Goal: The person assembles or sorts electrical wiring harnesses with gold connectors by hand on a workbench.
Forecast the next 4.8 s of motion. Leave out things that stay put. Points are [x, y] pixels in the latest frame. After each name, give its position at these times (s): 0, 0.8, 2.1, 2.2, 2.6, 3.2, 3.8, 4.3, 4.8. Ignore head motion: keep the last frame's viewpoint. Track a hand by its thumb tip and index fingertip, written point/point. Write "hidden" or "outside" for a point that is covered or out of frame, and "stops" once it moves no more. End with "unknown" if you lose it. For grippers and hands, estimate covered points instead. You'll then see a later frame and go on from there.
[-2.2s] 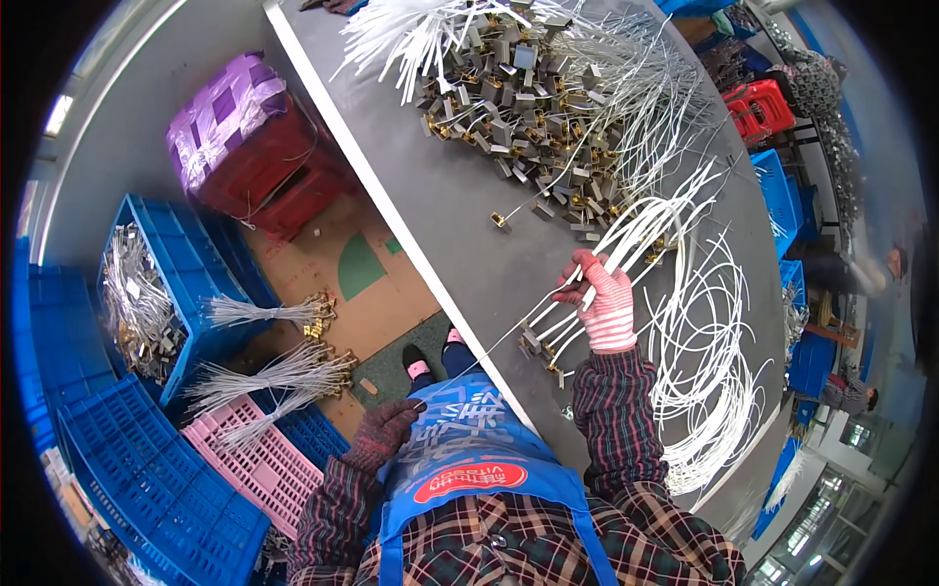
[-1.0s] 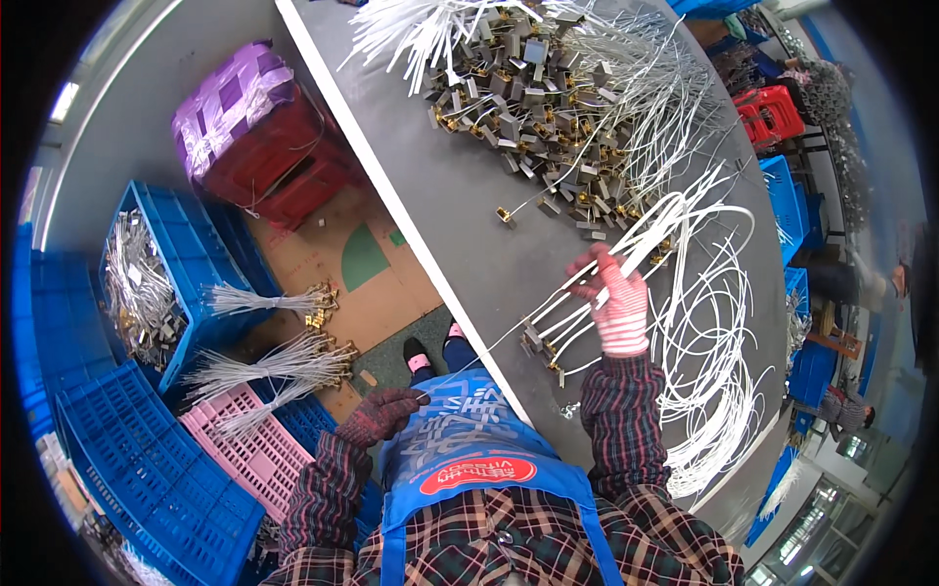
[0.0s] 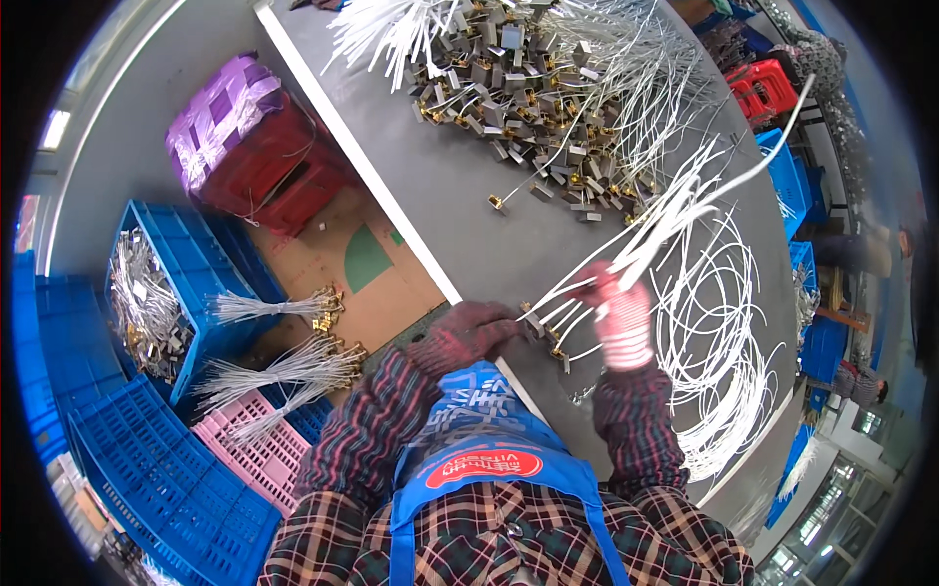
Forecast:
bunch of white sleeving tubes: [672, 214] [677, 191] [610, 176] [617, 180] [631, 180] [697, 174] [638, 172] [695, 196] [696, 200]
wire with gold connector 1: [641, 234] [623, 225] hidden hidden hidden hidden hidden hidden hidden
wire with gold connector 2: [572, 129] [572, 129] [539, 169] [511, 221] [491, 257] [538, 233] [521, 264] [585, 256] [653, 199]
left hand: [512, 328]/[515, 333] [518, 252]/[526, 264] [476, 317]/[478, 337] [445, 339]/[446, 362] [398, 425]/[390, 421] [389, 391]/[391, 394] [414, 389]/[419, 394] [464, 348]/[470, 351] [525, 319]/[522, 321]
right hand: [610, 270]/[602, 266] [645, 271]/[634, 266] [510, 251]/[492, 252] [519, 243]/[503, 241] [522, 235]/[509, 235] [609, 185]/[594, 178] [540, 262]/[526, 258] [618, 248]/[597, 240] [609, 261]/[587, 263]

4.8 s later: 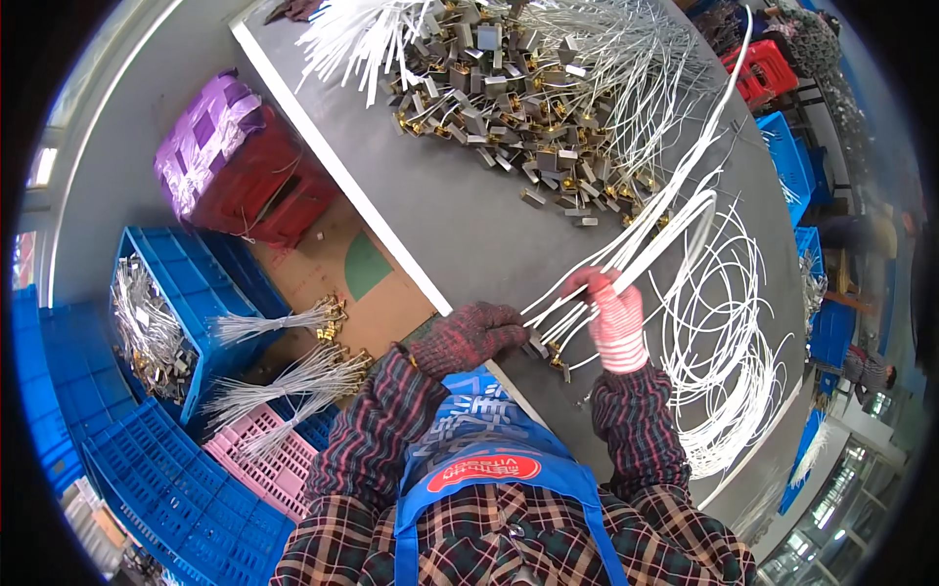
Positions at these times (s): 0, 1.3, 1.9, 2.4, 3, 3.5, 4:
bunch of white sleeving tubes: [698, 205] [668, 166] [646, 164] [624, 180] [602, 187] [686, 177] [656, 163]
wire with gold connector 3: hidden hidden [557, 138] [537, 161] [480, 277] [516, 254] [504, 274]
left hand: [522, 334]/[521, 335] [569, 179]/[553, 142] [517, 270]/[508, 261] [475, 290]/[478, 308] [390, 415]/[389, 411] [380, 407]/[382, 409] [380, 412]/[384, 415]
right hand: [606, 274]/[585, 275] [604, 245]/[579, 254] [559, 249]/[541, 245] [511, 249]/[491, 247] [490, 258]/[479, 256] [589, 182]/[577, 179] [571, 197]/[559, 194]

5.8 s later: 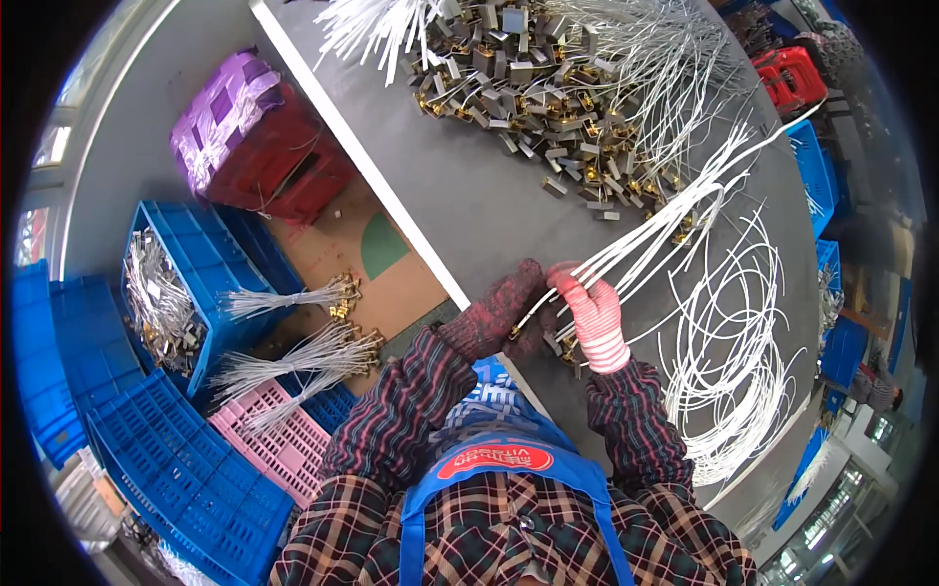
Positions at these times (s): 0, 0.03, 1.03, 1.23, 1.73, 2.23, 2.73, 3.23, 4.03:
bunch of white sleeving tubes: [690, 199] [690, 199] [683, 154] [679, 160] [655, 151] [664, 163] [701, 175] [633, 163] [668, 182]
wire with gold connector 4: hidden hidden [595, 102] [569, 153] [519, 241] [517, 246] [529, 241] [517, 276] [597, 270]
left hand: [539, 274]/[555, 305] [545, 275]/[556, 301] [507, 163]/[496, 153] [516, 244]/[513, 254] [397, 400]/[391, 414] [399, 373]/[406, 373] [390, 380]/[397, 382] [414, 369]/[423, 371] [463, 389]/[480, 394]
right hand: [567, 281]/[555, 281] [575, 278]/[563, 278] [583, 232]/[564, 223] [572, 211]/[555, 202] [541, 217]/[523, 214] [549, 218]/[534, 211] [605, 181]/[593, 174] [513, 271]/[500, 268] [545, 317]/[549, 308]

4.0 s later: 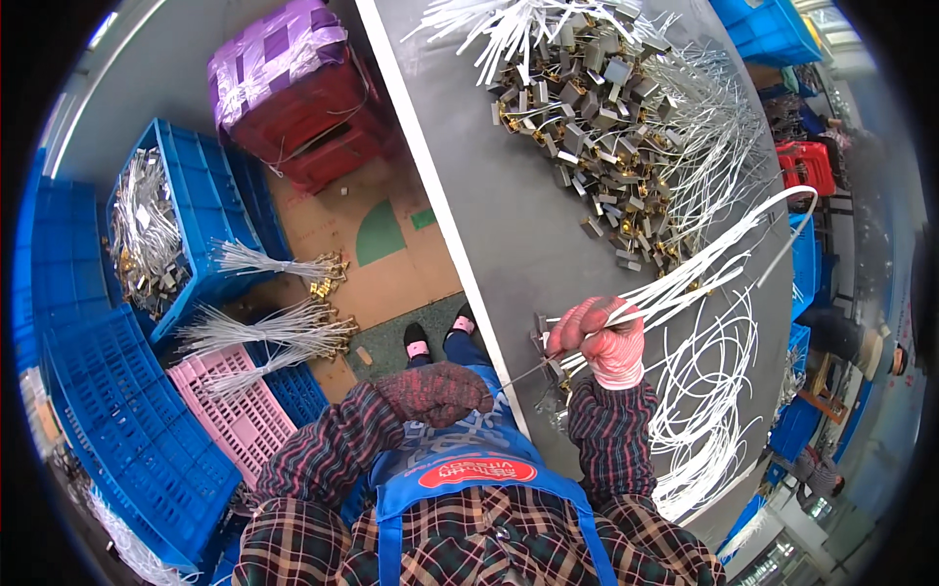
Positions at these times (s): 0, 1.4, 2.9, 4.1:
bunch of white sleeving tubes: [719, 255] [730, 278] [697, 305] [692, 243]
wire with gold connector 4: [631, 311] [613, 333] [685, 284] hidden
left hand: [472, 396]/[483, 403] [461, 384]/[463, 393] [550, 341]/[561, 319] [582, 170]/[578, 135]
right hand: [594, 343]/[588, 335] [625, 320]/[604, 316] [599, 323]/[591, 316] [606, 319]/[574, 326]

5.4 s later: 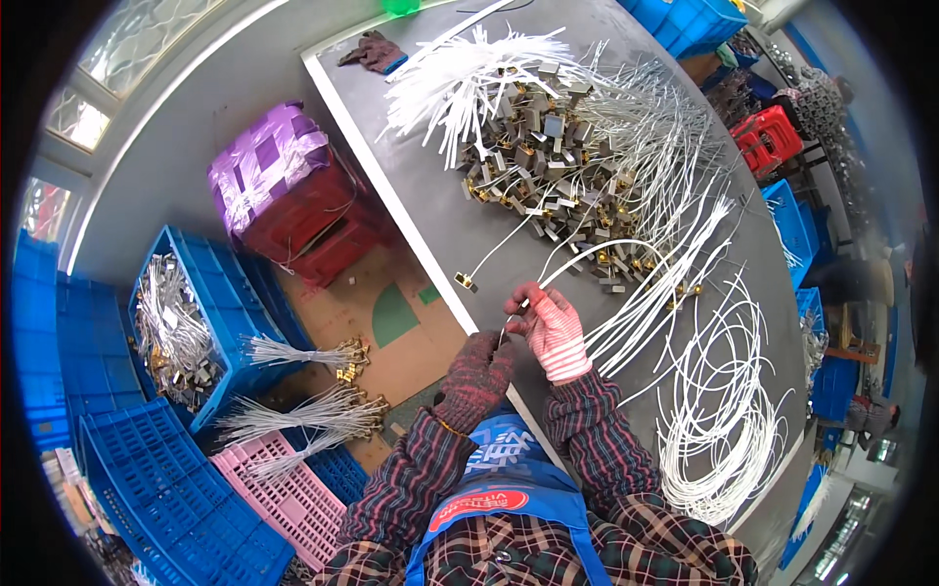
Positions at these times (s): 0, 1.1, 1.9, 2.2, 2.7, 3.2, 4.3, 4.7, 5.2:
bunch of white sleeving tubes: [624, 242] [663, 243] [656, 275] [700, 268] [670, 268] hidden hidden hidden hidden
wire with gold connector 5: [565, 242] [521, 332] [555, 356] [609, 329] [648, 290] [657, 264] hidden hidden hidden
wire with gold connector 6: [541, 202] [541, 202] [541, 202] [541, 202] [541, 202] [541, 202] [540, 224] [500, 301] [465, 350]
single white sleeving tube: hidden hidden hidden hidden hidden hidden [660, 349] [584, 313] [578, 316]
left hand: [509, 352]/[499, 342] [392, 466]/[397, 469] [434, 458]/[438, 465] [483, 416]/[488, 419] [522, 367]/[523, 375] [578, 360]/[574, 339] [494, 332]/[499, 341] [433, 410]/[445, 425] [389, 453]/[392, 457]
right hand: [538, 292]/[523, 291] [588, 266]/[576, 262] [550, 357]/[538, 356] [604, 325]/[593, 328] [561, 347]/[555, 356] [660, 350]/[670, 343] [615, 354]/[605, 348] [497, 327]/[477, 327] [482, 330]/[471, 329]

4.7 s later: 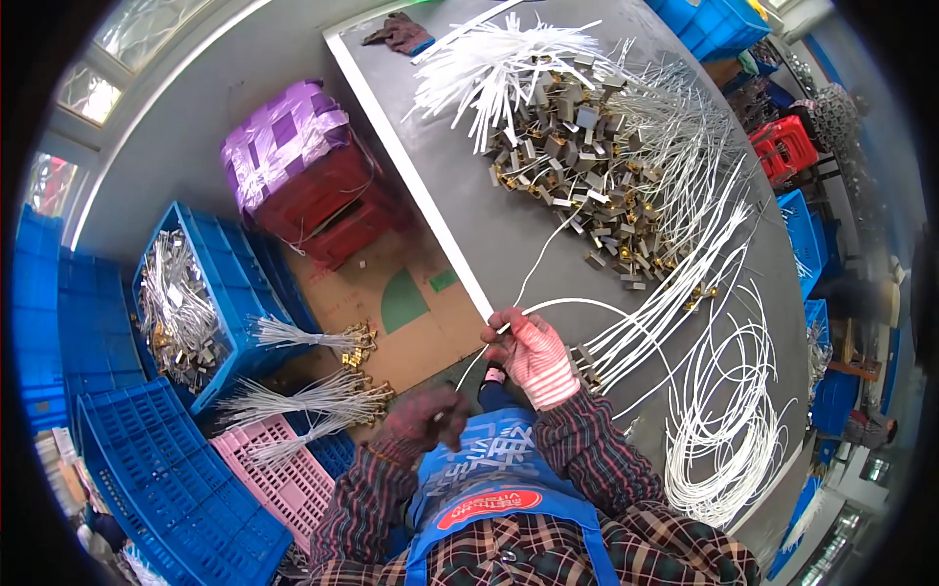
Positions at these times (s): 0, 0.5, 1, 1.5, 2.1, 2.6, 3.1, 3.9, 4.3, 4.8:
wire with gold connector 6: [522, 292] [483, 339] [521, 328] [517, 334] [550, 277] [548, 290] [531, 320] [556, 317] [636, 298] [681, 300]
single white sleeving tube: [607, 308] [601, 310] [670, 264] [658, 260] [744, 175] [695, 211] [657, 223] [625, 252] [692, 235] [736, 256]
left hand: [450, 400]/[460, 416] [398, 442]/[401, 447] [400, 437]/[398, 444] [394, 441]/[394, 448] [404, 417]/[409, 422] [407, 429]/[414, 431] [402, 450]/[409, 453] [435, 450]/[439, 456] [490, 424]/[499, 427] [529, 400]/[532, 395]
right hand: [520, 317]/[498, 317] [503, 319]/[491, 318] [602, 257]/[589, 250] [591, 262]/[579, 260] [653, 205]/[622, 193] [644, 237]/[610, 229] [600, 273]/[577, 265] [476, 395]/[470, 394] [547, 386]/[537, 387] [605, 347]/[595, 350]

